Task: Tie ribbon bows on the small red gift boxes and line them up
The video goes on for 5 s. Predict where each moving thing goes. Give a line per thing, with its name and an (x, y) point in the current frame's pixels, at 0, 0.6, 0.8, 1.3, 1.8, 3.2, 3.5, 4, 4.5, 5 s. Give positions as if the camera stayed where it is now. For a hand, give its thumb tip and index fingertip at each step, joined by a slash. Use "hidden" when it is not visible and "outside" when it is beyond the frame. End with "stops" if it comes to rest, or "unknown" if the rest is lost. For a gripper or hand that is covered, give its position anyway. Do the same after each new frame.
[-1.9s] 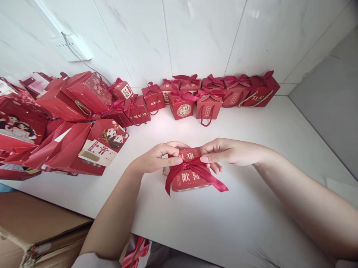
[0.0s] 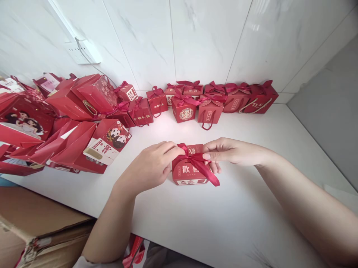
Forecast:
left hand: (167, 162)/(183, 156) (169, 159)/(182, 155) (175, 161)/(183, 156) (171, 162)/(184, 156) (174, 160)/(184, 159) (178, 162)/(165, 171) (176, 164)/(164, 172) (176, 174)/(172, 185) (177, 171)/(167, 177) (177, 172)/(166, 177)

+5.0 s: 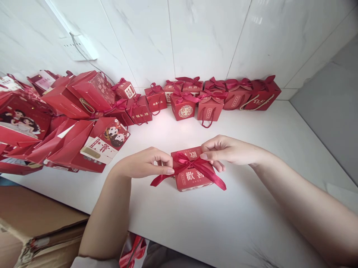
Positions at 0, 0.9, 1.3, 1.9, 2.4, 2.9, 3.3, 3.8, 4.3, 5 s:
small red gift box with ribbon bow: (191, 169) (192, 171) (190, 170) (187, 166) (187, 165) (186, 165) (184, 165) (183, 163) (184, 162) (189, 160)
left hand: (175, 171)/(165, 177) (168, 189)/(165, 187) (166, 187)/(168, 181) (164, 170)/(167, 170) (162, 162)/(165, 161) (161, 163)/(161, 162) (164, 147)/(164, 156) (168, 161)/(160, 171) (171, 164)/(163, 173) (181, 158)/(186, 157)
right hand: (201, 158)/(215, 164) (200, 150)/(215, 160) (200, 149)/(208, 160) (199, 144)/(202, 158) (199, 144)/(202, 157) (198, 143)/(202, 158) (200, 142)/(200, 159) (187, 154)/(197, 160) (191, 148)/(203, 157) (194, 148)/(202, 157)

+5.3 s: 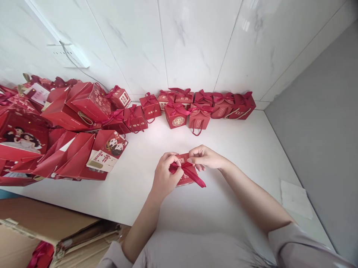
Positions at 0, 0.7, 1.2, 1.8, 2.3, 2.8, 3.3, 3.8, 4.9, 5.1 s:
small red gift box with ribbon bow: (183, 170) (181, 172) (181, 172) (175, 166) (174, 164) (174, 164) (174, 163) (173, 163) (174, 167) (174, 167)
left hand: (177, 169)/(180, 168) (171, 166)/(175, 160) (172, 167)/(170, 168) (175, 164)/(171, 161) (167, 151)/(164, 158) (170, 156)/(164, 160) (173, 161)/(163, 159) (171, 159)/(164, 159) (173, 160)/(167, 162) (171, 156)/(166, 163)
right hand: (187, 161)/(194, 166) (192, 151)/(191, 154) (192, 166)/(194, 165) (185, 166)/(183, 164) (167, 191)/(160, 182) (165, 190)/(156, 180) (173, 200)/(162, 194) (188, 160)/(190, 161) (188, 155)/(187, 158) (185, 164)/(184, 167)

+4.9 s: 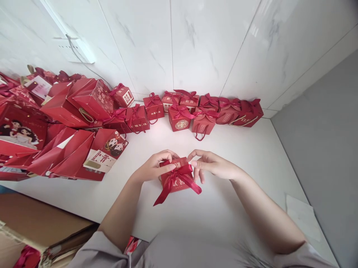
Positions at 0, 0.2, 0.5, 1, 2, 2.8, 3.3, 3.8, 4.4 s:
small red gift box with ribbon bow: (176, 174) (175, 174) (176, 174) (175, 174) (184, 174) (186, 179) (185, 179) (184, 178) (182, 178)
left hand: (175, 166)/(168, 168) (173, 162)/(168, 168) (175, 165)/(165, 172) (173, 166)/(162, 171) (188, 168)/(185, 168) (186, 177)/(169, 172) (180, 171)/(172, 172) (178, 161)/(178, 170) (177, 163)/(170, 173)
right hand: (191, 162)/(190, 165) (188, 172)/(186, 175) (186, 169)/(192, 178) (186, 170)/(192, 179) (192, 159)/(198, 168) (190, 160)/(187, 167) (191, 163)/(185, 170) (192, 167)/(191, 173) (195, 173)/(192, 178)

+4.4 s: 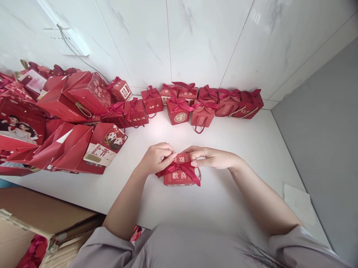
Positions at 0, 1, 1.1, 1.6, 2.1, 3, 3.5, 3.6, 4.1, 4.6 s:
left hand: (175, 155)/(169, 164) (179, 160)/(168, 165) (176, 154)/(168, 165) (175, 151)/(170, 164) (174, 150)/(174, 150) (163, 185)/(162, 188) (156, 157)/(151, 162) (157, 143)/(156, 146) (184, 162)/(183, 149) (184, 162)/(184, 150)
right hand: (192, 164)/(190, 169) (188, 148)/(183, 159) (189, 148)/(189, 162) (189, 151)/(182, 158) (193, 148)/(187, 157) (194, 155)/(192, 162) (202, 149)/(200, 151) (202, 153)/(200, 159) (201, 168)/(199, 180) (193, 181)/(196, 192)

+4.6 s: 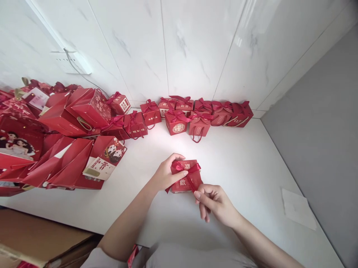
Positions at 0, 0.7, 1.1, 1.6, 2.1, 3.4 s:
small red gift box with ribbon bow: (185, 176) (185, 175) (184, 180) (176, 158) (176, 147) (172, 146)
left hand: (186, 172)/(185, 160) (167, 153)/(169, 154) (188, 202)/(163, 159) (175, 176)/(167, 156) (168, 149)/(173, 138) (158, 147)/(168, 143)
right hand: (196, 191)/(200, 203) (210, 182)/(207, 192) (211, 181)/(203, 186) (207, 173)/(204, 166) (185, 152)/(188, 137) (182, 157)/(188, 139)

